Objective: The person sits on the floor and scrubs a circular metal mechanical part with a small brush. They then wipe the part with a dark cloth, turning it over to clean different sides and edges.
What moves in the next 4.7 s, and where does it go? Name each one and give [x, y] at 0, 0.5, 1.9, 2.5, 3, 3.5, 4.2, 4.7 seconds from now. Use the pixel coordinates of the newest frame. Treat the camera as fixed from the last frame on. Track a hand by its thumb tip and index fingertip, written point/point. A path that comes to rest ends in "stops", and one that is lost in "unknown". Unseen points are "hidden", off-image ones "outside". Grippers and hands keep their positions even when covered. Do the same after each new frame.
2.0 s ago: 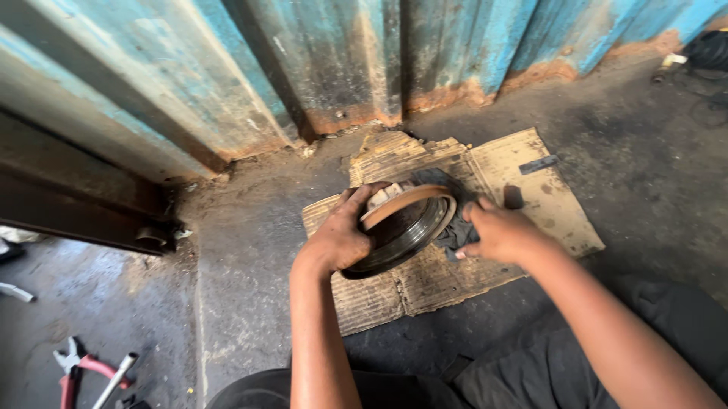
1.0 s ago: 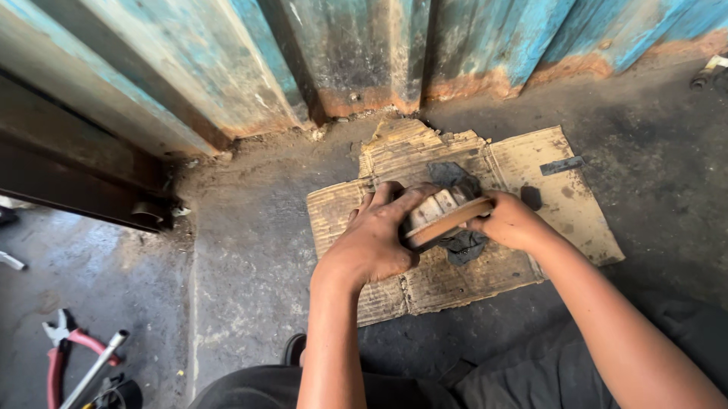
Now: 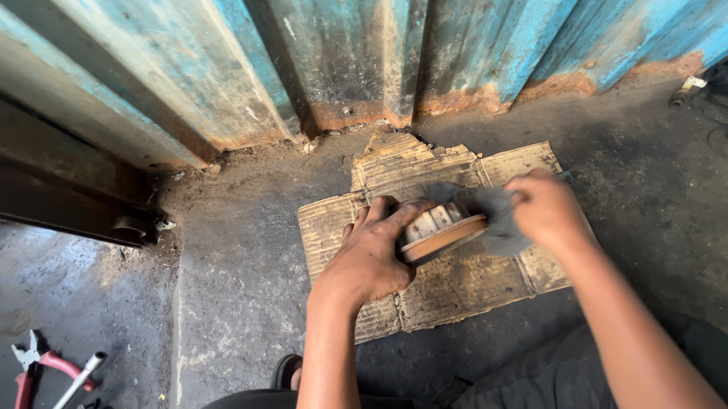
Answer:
round metal brake drum: [437, 233] [435, 234] [436, 219] [426, 222] [427, 218] [441, 220] [448, 222] [427, 226]
dark grey cloth: [491, 218] [510, 227] [475, 229] [474, 201] [472, 208] [486, 185] [497, 181] [485, 205]
left hand: [402, 278]/[424, 205] [405, 270]/[424, 202] [426, 240]/[411, 190] [437, 250]/[419, 185] [429, 247]/[415, 185] [448, 280]/[432, 177] [443, 279]/[441, 182] [436, 277]/[437, 184]
right hand: [519, 201]/[508, 190] [524, 167]/[514, 165] [485, 205]/[482, 192] [464, 227]/[451, 226] [444, 247]/[437, 251] [491, 192]/[491, 193] [499, 199]/[489, 201] [437, 245]/[445, 259]

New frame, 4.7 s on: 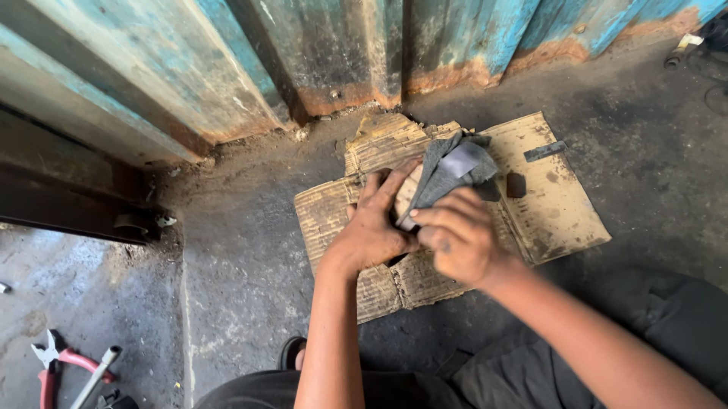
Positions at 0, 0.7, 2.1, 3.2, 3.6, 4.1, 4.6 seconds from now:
round metal brake drum: [412, 202] [397, 199] [396, 196] [393, 196] [394, 194] [413, 196] [432, 189]
dark grey cloth: [455, 169] [470, 175] [472, 155] [490, 146] [484, 154] [474, 158] [470, 142]
left hand: [423, 252]/[419, 160] [372, 232]/[361, 159] [371, 227]/[359, 160] [369, 222]/[354, 158] [369, 222]/[356, 158] [400, 241]/[382, 158] [453, 254]/[415, 155]
right hand: [421, 219]/[430, 233] [495, 159]/[497, 143] [454, 185]/[474, 182] [529, 116]/[518, 120] [507, 139]/[505, 106] [468, 161]/[471, 113] [479, 160]/[468, 124]

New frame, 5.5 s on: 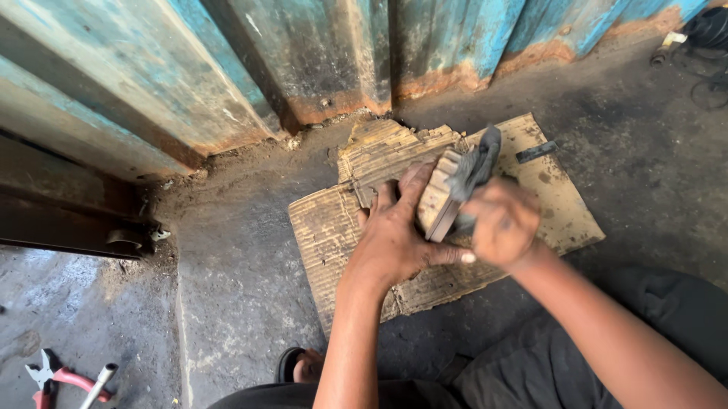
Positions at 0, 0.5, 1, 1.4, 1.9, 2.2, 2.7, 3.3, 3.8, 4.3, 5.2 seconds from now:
round metal brake drum: [441, 198] [443, 194] [447, 194] [439, 197] [439, 192] [432, 196] [435, 193] [420, 186] [418, 193] [423, 195] [426, 189]
dark grey cloth: [475, 168] [475, 187] [480, 180] [471, 194] [469, 181] [466, 187] [462, 209] [443, 207] [486, 182] [466, 182] [453, 204]
left hand: [471, 269]/[427, 165] [466, 266]/[424, 163] [462, 267]/[433, 162] [462, 266]/[422, 166] [465, 252]/[425, 153] [456, 257]/[419, 158] [466, 259]/[425, 154] [436, 261]/[396, 151] [437, 259]/[391, 157] [446, 268]/[407, 157] [464, 247]/[392, 154]
right hand: [488, 201]/[469, 202] [505, 158]/[489, 148] [507, 158]/[494, 151] [505, 155]/[477, 160] [503, 150]/[481, 146] [496, 160]/[466, 172] [486, 163]/[462, 167] [442, 230]/[429, 232] [538, 158]/[535, 132] [494, 171]/[481, 123] [443, 197]/[443, 202]

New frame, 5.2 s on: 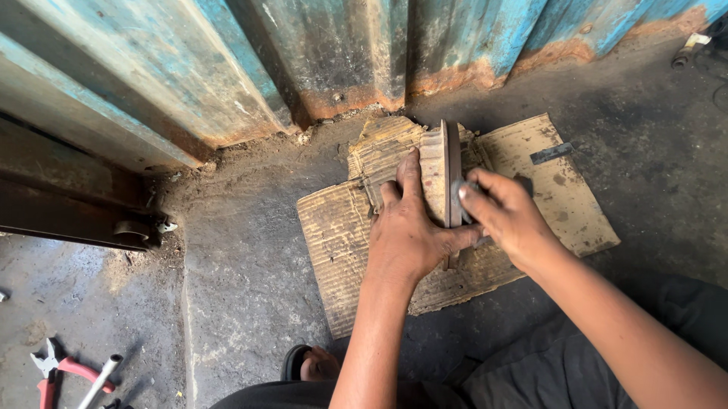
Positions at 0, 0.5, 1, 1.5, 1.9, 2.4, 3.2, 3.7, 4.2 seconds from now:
round metal brake drum: [440, 185] [443, 184] [442, 183] [483, 184] [469, 179] [452, 184] [471, 197] [440, 208] [448, 202]
dark grey cloth: [466, 200] [466, 207] [471, 222] [519, 169] [504, 203] [484, 248] [484, 239] stops
left hand: [479, 245]/[405, 148] [474, 249]/[410, 151] [471, 252]/[411, 147] [523, 261]/[460, 153] [510, 259]/[442, 154] [500, 258]/[421, 147] [448, 189]/[401, 158] [403, 173]/[384, 160] [415, 174]/[405, 161]
right hand: [456, 193]/[456, 198] [464, 189]/[458, 203] [463, 231]/[452, 212] [512, 130]/[497, 146] [500, 188]/[480, 188] [465, 216]/[464, 212] [505, 153]/[500, 156] [451, 204]/[443, 194] [469, 170]/[460, 184]

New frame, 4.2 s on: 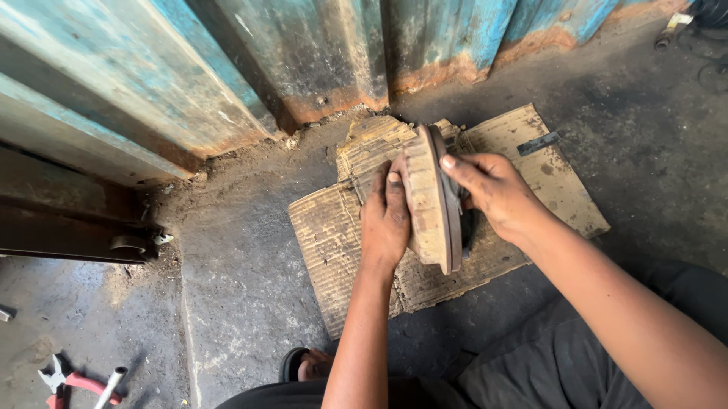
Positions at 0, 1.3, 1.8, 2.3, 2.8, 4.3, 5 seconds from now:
round metal brake drum: [430, 199] [424, 203] [404, 209] [422, 210] [424, 216] [427, 227] [422, 227]
small dark brown abrasive piece: hidden hidden [509, 178] [491, 173] [459, 166] hidden hidden
left hand: [395, 173]/[387, 160] [387, 178]/[391, 162] [366, 178]/[385, 168] [390, 174]/[408, 161] [392, 178]/[409, 164] [390, 180]/[397, 180] [386, 178]/[396, 179]
right hand: [448, 166]/[442, 180] [457, 147]/[461, 186] [505, 180]/[524, 169] [499, 146]/[478, 135] [483, 169]/[468, 164] [461, 169]/[451, 164] [445, 214]/[452, 213]

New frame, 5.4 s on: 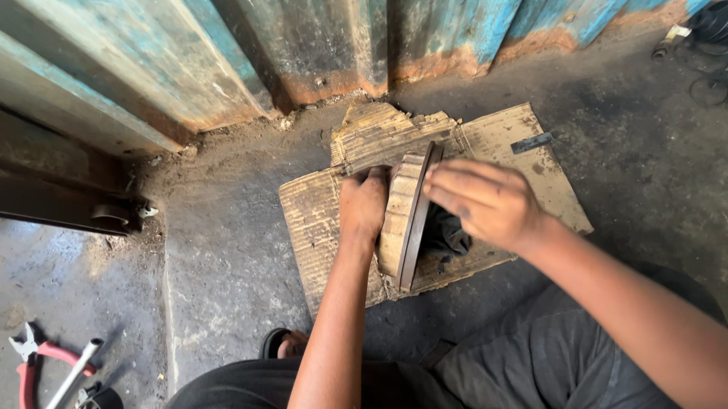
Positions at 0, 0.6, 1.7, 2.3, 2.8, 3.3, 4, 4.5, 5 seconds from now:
right hand: [439, 194]/[434, 189] [451, 181]/[438, 183] [448, 208]/[443, 200] [454, 173]/[450, 170] [464, 164]/[452, 171] [434, 208]/[432, 205] [446, 191]/[442, 187] [431, 213]/[431, 210] [441, 222]/[439, 218]

